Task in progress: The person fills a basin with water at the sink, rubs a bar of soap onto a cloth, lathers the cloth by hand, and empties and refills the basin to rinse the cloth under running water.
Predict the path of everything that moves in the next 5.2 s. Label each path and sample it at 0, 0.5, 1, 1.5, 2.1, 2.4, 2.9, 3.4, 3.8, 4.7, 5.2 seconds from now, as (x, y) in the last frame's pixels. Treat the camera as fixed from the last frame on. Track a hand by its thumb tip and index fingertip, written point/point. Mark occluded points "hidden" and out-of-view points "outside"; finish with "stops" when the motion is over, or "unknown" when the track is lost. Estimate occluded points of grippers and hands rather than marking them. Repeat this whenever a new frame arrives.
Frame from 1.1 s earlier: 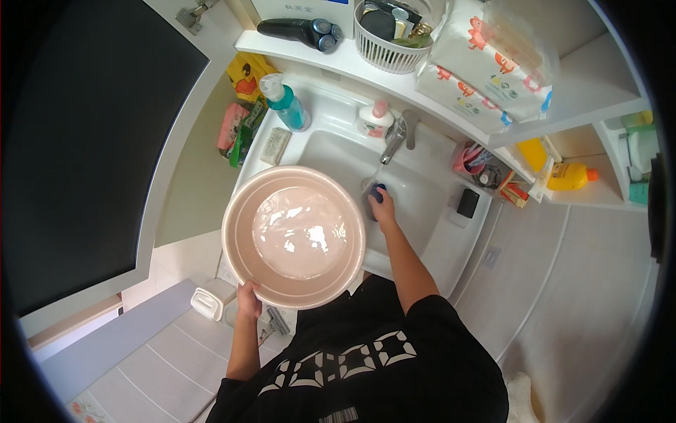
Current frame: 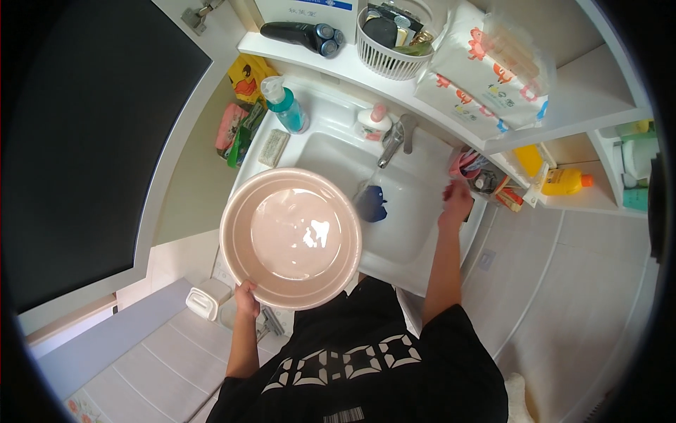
dark blue cloth: (371, 204) (380, 198) (375, 196) (367, 204) (364, 184) (361, 182) (370, 181) (364, 191) (370, 188) (387, 182) (384, 191)
right hand: (454, 179)/(445, 182) (353, 194)/(351, 192) (360, 216)/(365, 194) (380, 189)/(368, 184) (373, 165)/(364, 168) (373, 172)/(364, 172) (375, 173)/(370, 166) (366, 175)/(368, 172) (379, 177)/(370, 168) (383, 190)/(402, 155) (374, 203)/(381, 171)

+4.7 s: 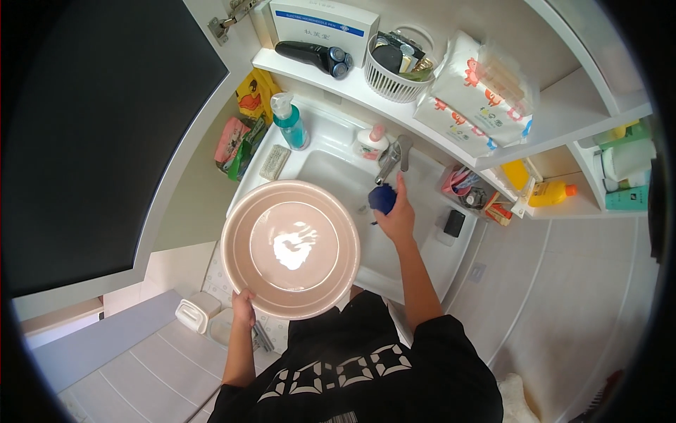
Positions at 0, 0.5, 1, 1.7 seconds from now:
pink plastic basin: (290, 250) (292, 249) (298, 246) (306, 246)
dark blue cloth: (382, 199) (380, 207) (306, 238) (318, 236)
left hand: (251, 293)/(248, 277) (253, 292)/(252, 277) (259, 287)/(258, 274) (268, 287)/(268, 275)
right hand: (379, 206)/(398, 173) (371, 217)/(379, 187) (308, 248)/(299, 226) (362, 235)/(362, 221)

